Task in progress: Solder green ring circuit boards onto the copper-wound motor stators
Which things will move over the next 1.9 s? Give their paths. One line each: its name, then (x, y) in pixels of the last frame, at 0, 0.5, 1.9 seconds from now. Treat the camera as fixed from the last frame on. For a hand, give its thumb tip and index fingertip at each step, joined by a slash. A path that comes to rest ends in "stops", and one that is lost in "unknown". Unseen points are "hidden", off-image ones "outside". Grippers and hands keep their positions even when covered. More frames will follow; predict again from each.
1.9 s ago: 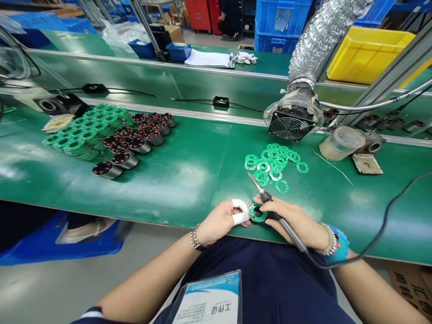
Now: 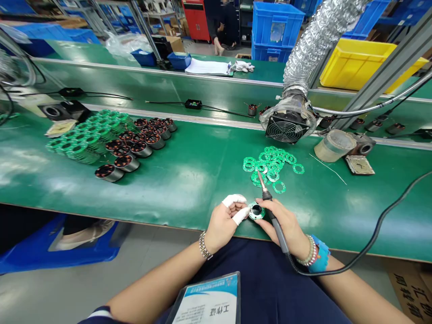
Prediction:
soldering iron: (274, 220) (268, 216) (308, 246)
left hand: (250, 210)/(248, 204) (254, 213)/(250, 217) (251, 216)/(247, 220)
right hand: (261, 220)/(258, 205) (256, 210)/(250, 207) (283, 236)/(271, 230)

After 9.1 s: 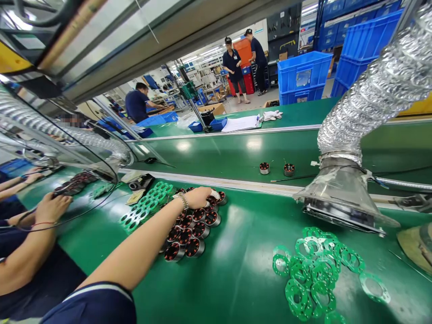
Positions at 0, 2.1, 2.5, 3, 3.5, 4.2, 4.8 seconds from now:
left hand: (206, 203)/(219, 199) (155, 288)/(164, 274) outside outside outside outside outside

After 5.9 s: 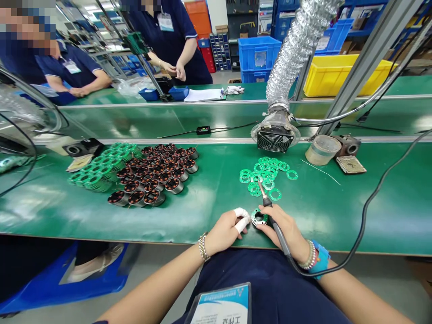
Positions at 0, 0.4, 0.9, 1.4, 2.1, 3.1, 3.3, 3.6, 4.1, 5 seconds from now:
soldering iron: (274, 223) (275, 224) (274, 223) (275, 224) (278, 224) (278, 224) (278, 224) (277, 224) (278, 223) (327, 190)
motor stator with green ring board: (259, 218) (259, 218) (259, 218) (260, 218) (262, 218) (261, 218) (262, 218) (262, 217) (261, 217) (256, 200)
left hand: (250, 220)/(251, 223) (247, 223)/(248, 223) (253, 218)/(249, 222) (255, 208)/(252, 208) (254, 216)/(251, 225) (250, 218)/(253, 218) (252, 216)/(252, 219) (254, 213)/(254, 217) (248, 224)/(258, 209) (262, 204)/(258, 188)
right hand: (260, 224)/(259, 213) (261, 224)/(258, 213) (261, 225)/(258, 214) (262, 224)/(260, 213) (264, 225)/(262, 214) (264, 224)/(263, 212) (263, 224)/(263, 212) (264, 223)/(262, 212) (264, 223)/(264, 209) (306, 185)/(312, 173)

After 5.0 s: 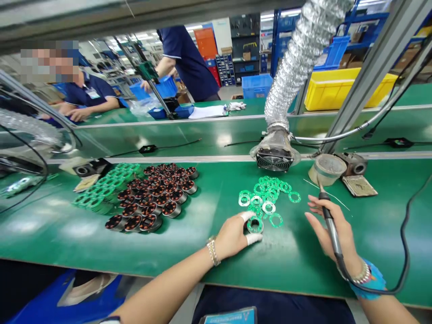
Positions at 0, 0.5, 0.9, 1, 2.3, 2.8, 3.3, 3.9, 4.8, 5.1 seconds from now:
soldering iron: (330, 223) (320, 208) (320, 206) (320, 207) (276, 252) (281, 257) (283, 258) (283, 260) (309, 266) (312, 264)
motor stator with green ring board: (254, 226) (231, 119) (183, 171) stops
copper-wound motor stator: hidden hidden hidden hidden (177, 198) (238, 247) (238, 247) (237, 256) (245, 259) (248, 258)
green ring circuit board: hidden (239, 151) (235, 153) (234, 153) (267, 244) (270, 248) (271, 250) (268, 249) stops
left hand: (260, 233)/(256, 213) (236, 142)/(230, 141) (238, 149)/(231, 146) (236, 148)/(232, 147) (181, 200)/(179, 197) (226, 256)/(228, 238) (242, 260)/(237, 228) (244, 268)/(247, 244) (251, 271)/(251, 249) (253, 270)/(253, 248)
right hand: (307, 214)/(313, 201) (304, 207)/(308, 196) (303, 205)/(308, 195) (304, 205)/(308, 196) (270, 252)/(261, 240) (273, 257)/(264, 242) (274, 259)/(267, 242) (270, 255)/(264, 243) (288, 257)/(281, 248) (292, 260)/(286, 255)

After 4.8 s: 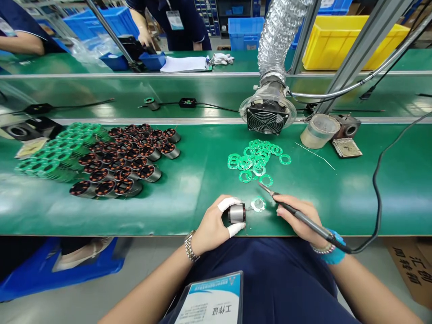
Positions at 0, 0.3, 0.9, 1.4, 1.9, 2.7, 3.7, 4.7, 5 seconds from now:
soldering iron: (298, 214) (301, 212) (299, 212) (298, 213) (298, 213) (352, 157) (272, 202) (267, 203) (258, 203)
green ring circuit board: (259, 204) (259, 204) (259, 204) (259, 204) (259, 204) (259, 204) (255, 194) (257, 195) (247, 207)
left hand: (242, 223)/(242, 205) (245, 223)/(245, 204) (244, 222)/(244, 204) (245, 222)/(243, 204) (245, 222)/(243, 203) (244, 221)/(244, 206) (250, 220)/(248, 197) (251, 220)/(246, 199) (249, 219)/(240, 201)
right hand: (278, 208)/(272, 201) (282, 211)/(276, 207) (280, 212)/(274, 210) (280, 212)/(274, 210) (280, 212)/(275, 210) (334, 150)/(336, 141) (264, 203)/(254, 192) (251, 205)/(251, 186) (241, 221)/(239, 196)

